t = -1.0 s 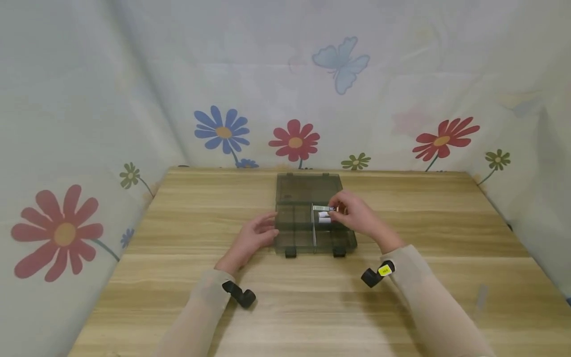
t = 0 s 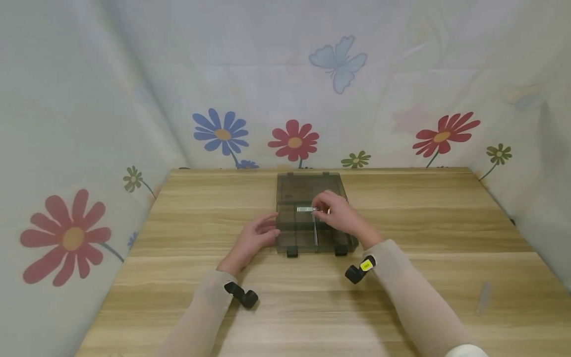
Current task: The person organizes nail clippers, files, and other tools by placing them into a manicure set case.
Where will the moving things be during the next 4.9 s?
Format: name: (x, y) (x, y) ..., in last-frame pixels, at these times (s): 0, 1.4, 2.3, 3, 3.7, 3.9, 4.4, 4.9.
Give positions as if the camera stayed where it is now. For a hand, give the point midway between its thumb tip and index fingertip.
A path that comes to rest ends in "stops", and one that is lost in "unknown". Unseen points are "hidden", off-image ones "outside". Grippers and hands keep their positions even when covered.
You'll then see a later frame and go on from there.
silver nail clippers: (306, 209) (301, 225) stops
right hand: (307, 210) (305, 206) (329, 204) (349, 210) (368, 216) (374, 219) (391, 228) (399, 234)

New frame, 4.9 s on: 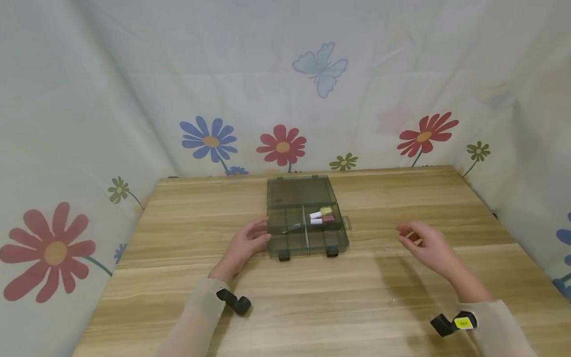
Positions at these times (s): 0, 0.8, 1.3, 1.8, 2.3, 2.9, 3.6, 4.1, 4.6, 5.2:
flat gray nail file: (472, 286) (472, 286) (472, 286) (472, 286) (472, 286) (472, 287) (461, 282) (460, 279) (451, 268) (436, 254)
right hand: (388, 232) (407, 247) (428, 258) (444, 268) (464, 280) (459, 287) (458, 286) (456, 282) (447, 270) (432, 257)

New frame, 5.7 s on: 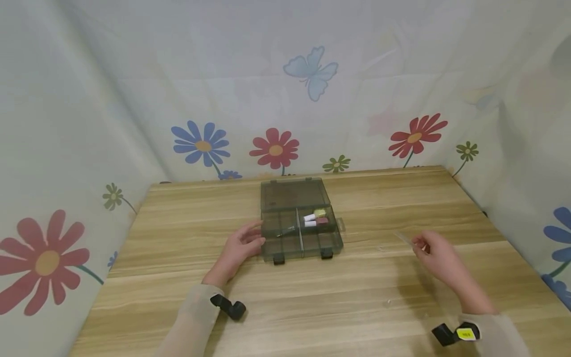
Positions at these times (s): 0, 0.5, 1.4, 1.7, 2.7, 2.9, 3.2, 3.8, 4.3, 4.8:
flat gray nail file: (406, 240) (385, 233) (337, 221) (329, 220) (293, 229) (289, 231) (280, 235) (277, 241) (279, 247) (279, 247)
right hand: (404, 244) (384, 235) (341, 224) (331, 223) (298, 230) (292, 232) (284, 236) (280, 240) (282, 240) (288, 237)

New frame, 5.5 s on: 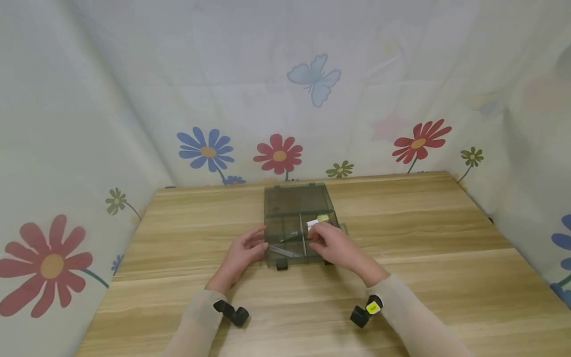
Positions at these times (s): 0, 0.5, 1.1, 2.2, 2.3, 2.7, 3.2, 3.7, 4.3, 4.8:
thin clear stick: hidden hidden hidden hidden hidden (386, 255) (385, 254) (384, 253) (380, 244) (374, 236)
right hand: (303, 240) (306, 241) (318, 241) (362, 239) (368, 240) (378, 245) (376, 252) (375, 251) (373, 244) (367, 235)

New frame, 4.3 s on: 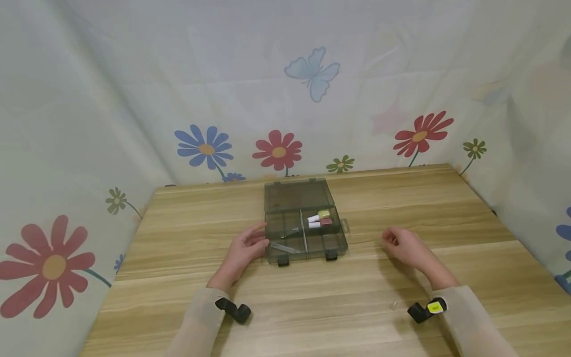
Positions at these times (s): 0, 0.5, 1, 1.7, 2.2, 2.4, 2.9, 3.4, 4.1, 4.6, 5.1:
thin clear stick: (382, 239) (375, 231) (360, 229) (339, 230) (323, 232) (319, 233) (314, 234) hidden hidden hidden hidden
right hand: (374, 240) (368, 231) (353, 228) (333, 228) (319, 231) (315, 232) (309, 234) (312, 234) (319, 234) (334, 239) (343, 241)

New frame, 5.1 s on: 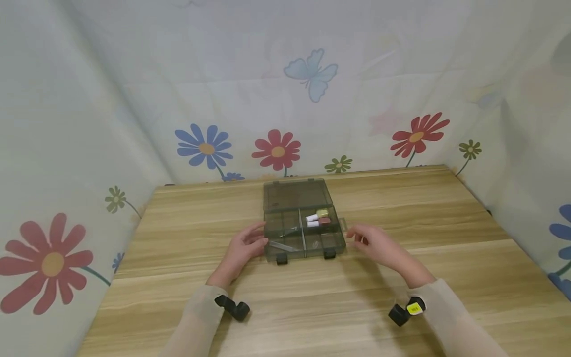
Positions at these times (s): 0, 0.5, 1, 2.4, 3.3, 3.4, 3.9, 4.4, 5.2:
small clear plastic piece: hidden (393, 301) (393, 301) (393, 301) (393, 301) (393, 301) (391, 300) (388, 294) (379, 279)
right hand: (342, 239) (350, 242) (358, 246) (378, 281) (381, 295) (381, 295) (382, 297) (379, 290) (372, 278)

